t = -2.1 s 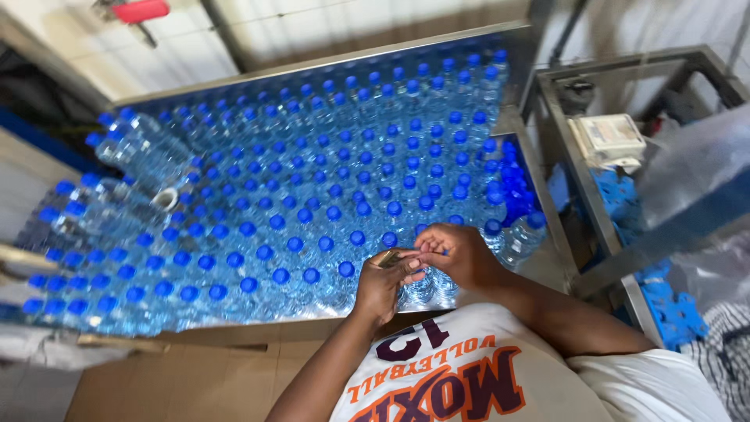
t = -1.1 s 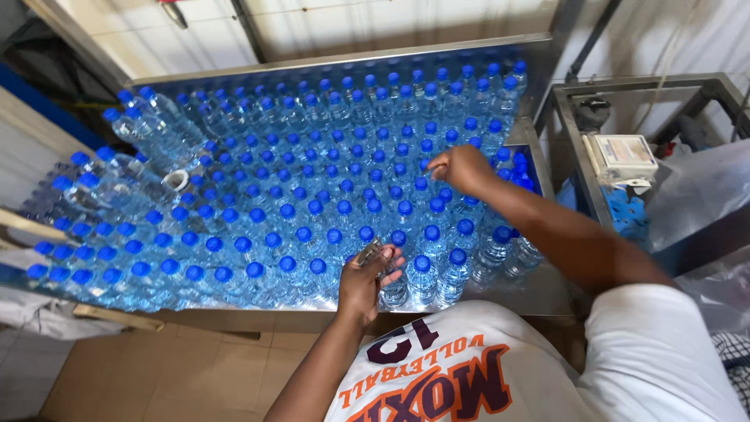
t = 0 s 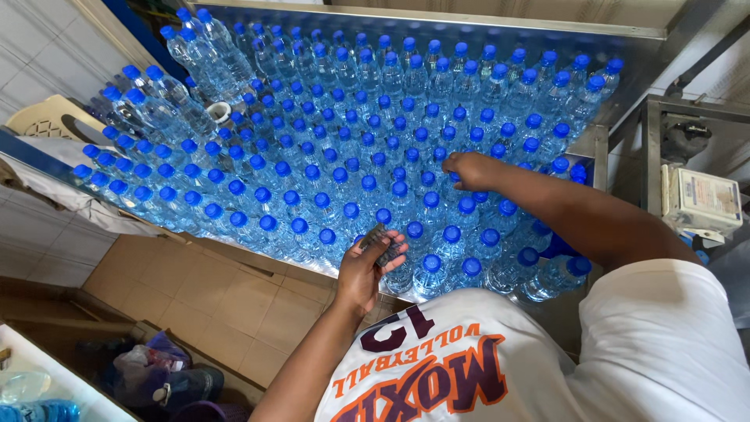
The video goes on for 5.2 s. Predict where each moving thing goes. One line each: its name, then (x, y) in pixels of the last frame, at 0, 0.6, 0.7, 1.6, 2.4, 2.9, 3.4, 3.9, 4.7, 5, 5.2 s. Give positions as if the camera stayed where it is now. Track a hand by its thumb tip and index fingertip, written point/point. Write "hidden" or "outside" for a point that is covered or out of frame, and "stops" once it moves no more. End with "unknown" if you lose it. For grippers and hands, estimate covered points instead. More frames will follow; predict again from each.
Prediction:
stack of clear plastic cap seals: (382, 247) (384, 247) (384, 248) (377, 245) (375, 251) (378, 253) (374, 253) (373, 248) (372, 259) (347, 266) (340, 268)
clear plastic cap seal: hidden hidden hidden (393, 241) (471, 150) (467, 153) hidden hidden hidden hidden hidden
clear plastic cap seal: hidden hidden hidden hidden hidden hidden hidden hidden (398, 266) (369, 270) (374, 243)
left hand: (388, 237)/(395, 233) (395, 239)/(401, 234) (394, 241)/(400, 235) (390, 240)/(391, 235) (377, 239)/(387, 234) (381, 240)/(392, 235) (377, 241)/(387, 236) (386, 237)/(386, 231) (398, 264)/(396, 259) (371, 265)/(370, 259) (360, 262)/(361, 258)
right hand: (456, 189)/(446, 172) (469, 186)/(456, 166) (469, 171)/(459, 159) (412, 244)/(402, 243) (476, 151)/(473, 146) (474, 166)/(462, 154) (475, 164)/(462, 138) (445, 172)/(438, 151) (402, 266)/(406, 259) (380, 275)/(377, 268) (411, 238)/(381, 228)

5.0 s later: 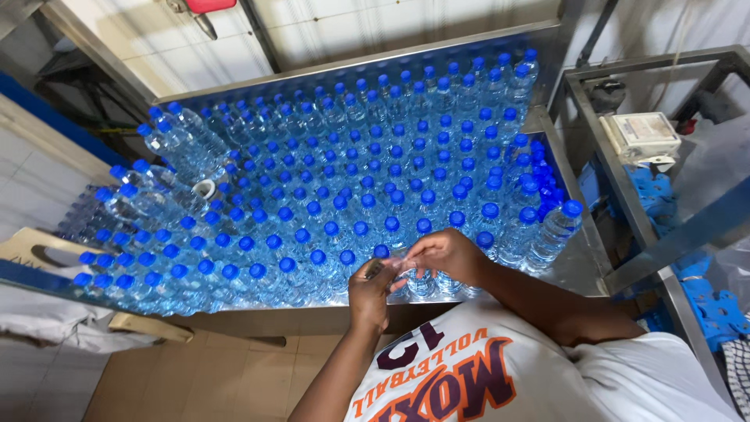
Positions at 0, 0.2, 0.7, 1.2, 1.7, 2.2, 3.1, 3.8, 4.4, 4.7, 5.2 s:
stack of clear plastic cap seals: (377, 271) (371, 275) (390, 270) (399, 268) (396, 264) (388, 253) (394, 259) (401, 251) (394, 249) (400, 241) (391, 246)
clear plastic cap seal: (401, 264) (399, 236) (446, 134) (438, 140) hidden hidden hidden hidden hidden hidden hidden
clear plastic cap seal: hidden hidden hidden hidden hidden (397, 240) (445, 118) (438, 123) hidden hidden hidden
left hand: (399, 263)/(396, 259) (388, 263)/(388, 261) (397, 257)/(395, 256) (408, 255)/(408, 255) (397, 255)/(402, 247) (401, 238)/(397, 238) (407, 244)/(400, 244) (416, 239)/(409, 240) (413, 235)/(405, 241) (421, 230)/(411, 230) (405, 235)/(401, 236)
right hand: (412, 265)/(407, 260) (431, 215)/(398, 224) (447, 134)/(441, 134) (439, 143)/(433, 147) (425, 138)/(422, 131) (402, 241)/(398, 235) (447, 117)/(444, 115) (442, 130)/(436, 125) (420, 188)/(404, 177) (419, 227)/(412, 222) (420, 219)/(415, 226)

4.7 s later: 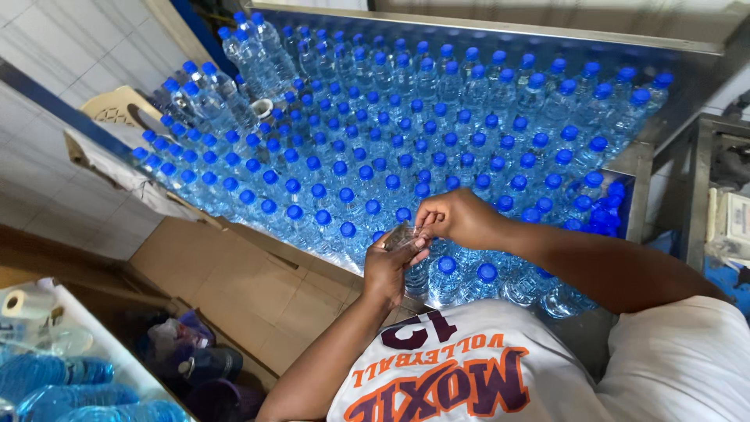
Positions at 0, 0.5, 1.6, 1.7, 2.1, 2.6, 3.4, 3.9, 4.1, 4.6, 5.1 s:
stack of clear plastic cap seals: (400, 239) (388, 240) hidden hidden hidden hidden hidden (421, 268) (438, 279) (496, 308) (571, 324)
clear plastic cap seal: hidden (414, 238) (509, 190) (507, 190) (503, 186) hidden hidden hidden hidden hidden hidden
left hand: (425, 237)/(416, 233) (406, 235)/(404, 234) (402, 405)/(438, 412) (404, 409)/(435, 414) (385, 396)/(409, 410) (380, 386)/(409, 408) (318, 414)/outside (442, 279)/(439, 275) (461, 291)/(471, 279) (515, 322)/(518, 317) (597, 340)/(595, 335)
right hand: (422, 234)/(418, 227) (425, 227)/(419, 231) (510, 195)/(509, 193) (515, 194)/(508, 200) (501, 207)/(506, 193) (506, 200)/(498, 198) (501, 184)/(509, 162) (454, 283)/(456, 278) (440, 312)/(459, 296) (518, 325)/(526, 312) (633, 361)/(635, 363)

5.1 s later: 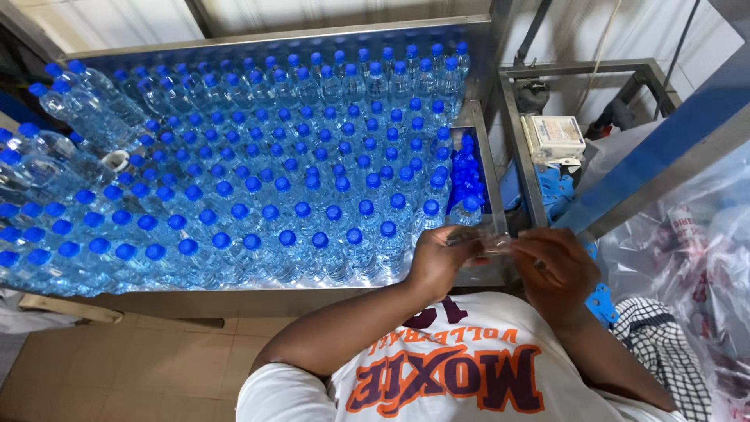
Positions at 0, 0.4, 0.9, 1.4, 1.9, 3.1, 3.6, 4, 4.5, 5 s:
stack of clear plastic cap seals: (466, 238) (519, 242) (549, 248) (395, 152) (354, 171) (398, 168) (401, 170) (410, 168) (400, 168) (401, 170)
clear plastic cap seal: (497, 245) (553, 264) (602, 264) (484, 145) (420, 158) hidden hidden hidden hidden hidden
clear plastic cap seal: hidden hidden hidden hidden hidden hidden (423, 163) (432, 168) (455, 169) (446, 170)
left hand: (486, 241)/(485, 238) (541, 247)/(534, 261) (569, 253)/(572, 252) (410, 145)/(403, 144) (365, 159)/(360, 159) (414, 164)/(404, 160) (417, 166)/(410, 163) (421, 171)/(423, 166) (416, 163)/(411, 160) (416, 164)/(411, 163)
right hand: (511, 242)/(512, 241) (570, 272)/(569, 267) (643, 294)/(634, 255) (486, 150)/(486, 141) (418, 165)/(415, 159) (415, 169)/(413, 158) (427, 161)/(427, 156) (445, 163)/(435, 163) (458, 168)/(457, 164) (440, 169)/(437, 162)

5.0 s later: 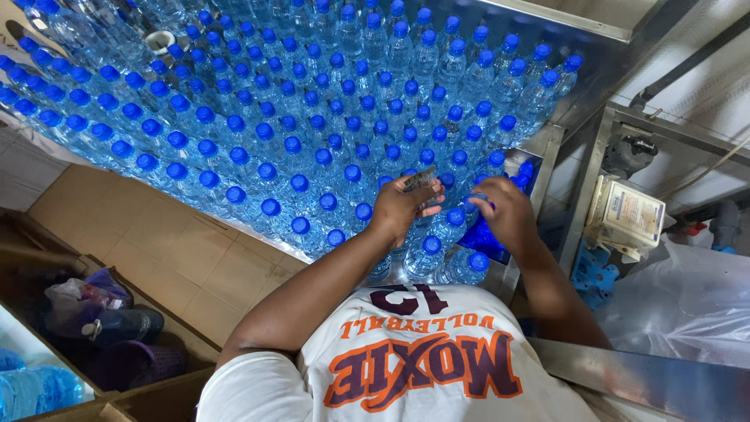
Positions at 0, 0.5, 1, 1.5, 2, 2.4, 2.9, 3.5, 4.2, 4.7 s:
stack of clear plastic cap seals: (421, 185) (420, 185) (419, 184) (423, 185) (401, 165) (389, 158) (383, 156) (398, 161) stops
clear plastic cap seal: hidden hidden hidden (444, 190) (442, 160) (431, 151) hidden hidden hidden hidden
clear plastic cap seal: hidden hidden hidden hidden hidden hidden hidden (421, 159) (443, 133) hidden
left hand: (439, 187)/(437, 181) (437, 187)/(436, 181) (429, 182)/(431, 176) (444, 190)/(437, 183) (419, 166)/(414, 161) (403, 148)/(399, 148) (389, 148)/(391, 144) (419, 164)/(414, 159) (410, 158)/(407, 150) (410, 153)/(408, 153)
right hand: (469, 199)/(469, 189) (467, 210)/(465, 192) (470, 223)/(468, 191) (447, 193)/(450, 183) (456, 159)/(451, 152) (426, 157)/(427, 146) (432, 170)/(419, 147) (426, 158)/(429, 150) (442, 134)/(439, 127) (436, 147)/(431, 125)

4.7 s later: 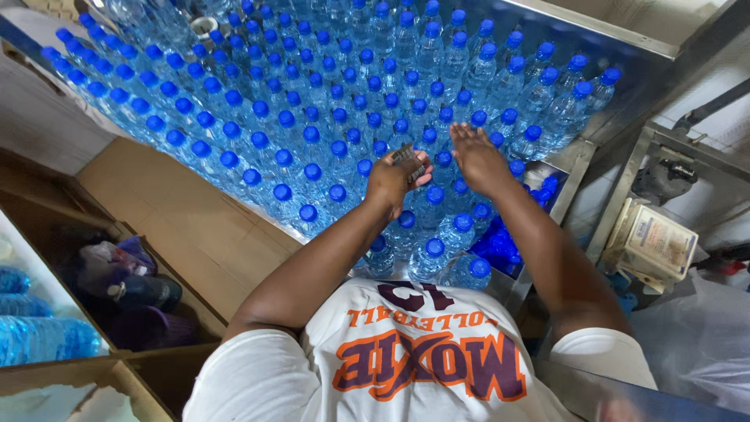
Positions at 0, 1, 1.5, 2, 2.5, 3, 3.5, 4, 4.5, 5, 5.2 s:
stack of clear plastic cap seals: (408, 161) (410, 162) (415, 161) (419, 168) (412, 168) (415, 168) (430, 179) stops
clear plastic cap seal: hidden hidden (437, 163) (440, 176) (476, 166) (468, 170) hidden hidden hidden hidden hidden
clear plastic cap seal: hidden hidden hidden hidden hidden hidden (448, 182) (449, 188) (503, 194) (488, 190) (495, 191)
left hand: (423, 153)/(422, 152) (415, 158)/(421, 150) (431, 163)/(426, 155) (431, 178)/(430, 168) (427, 171)/(423, 164) (432, 171)/(428, 165) (447, 184)/(442, 175) stops
right hand: (453, 150)/(450, 128) (456, 146)/(455, 121) (440, 160)/(439, 154) (452, 176)/(444, 166) (472, 168)/(472, 158) (466, 179)/(461, 163) (447, 188)/(451, 177) (459, 196)/(460, 188) (503, 196)/(504, 187) (485, 196)/(484, 183) (489, 201)/(492, 178)

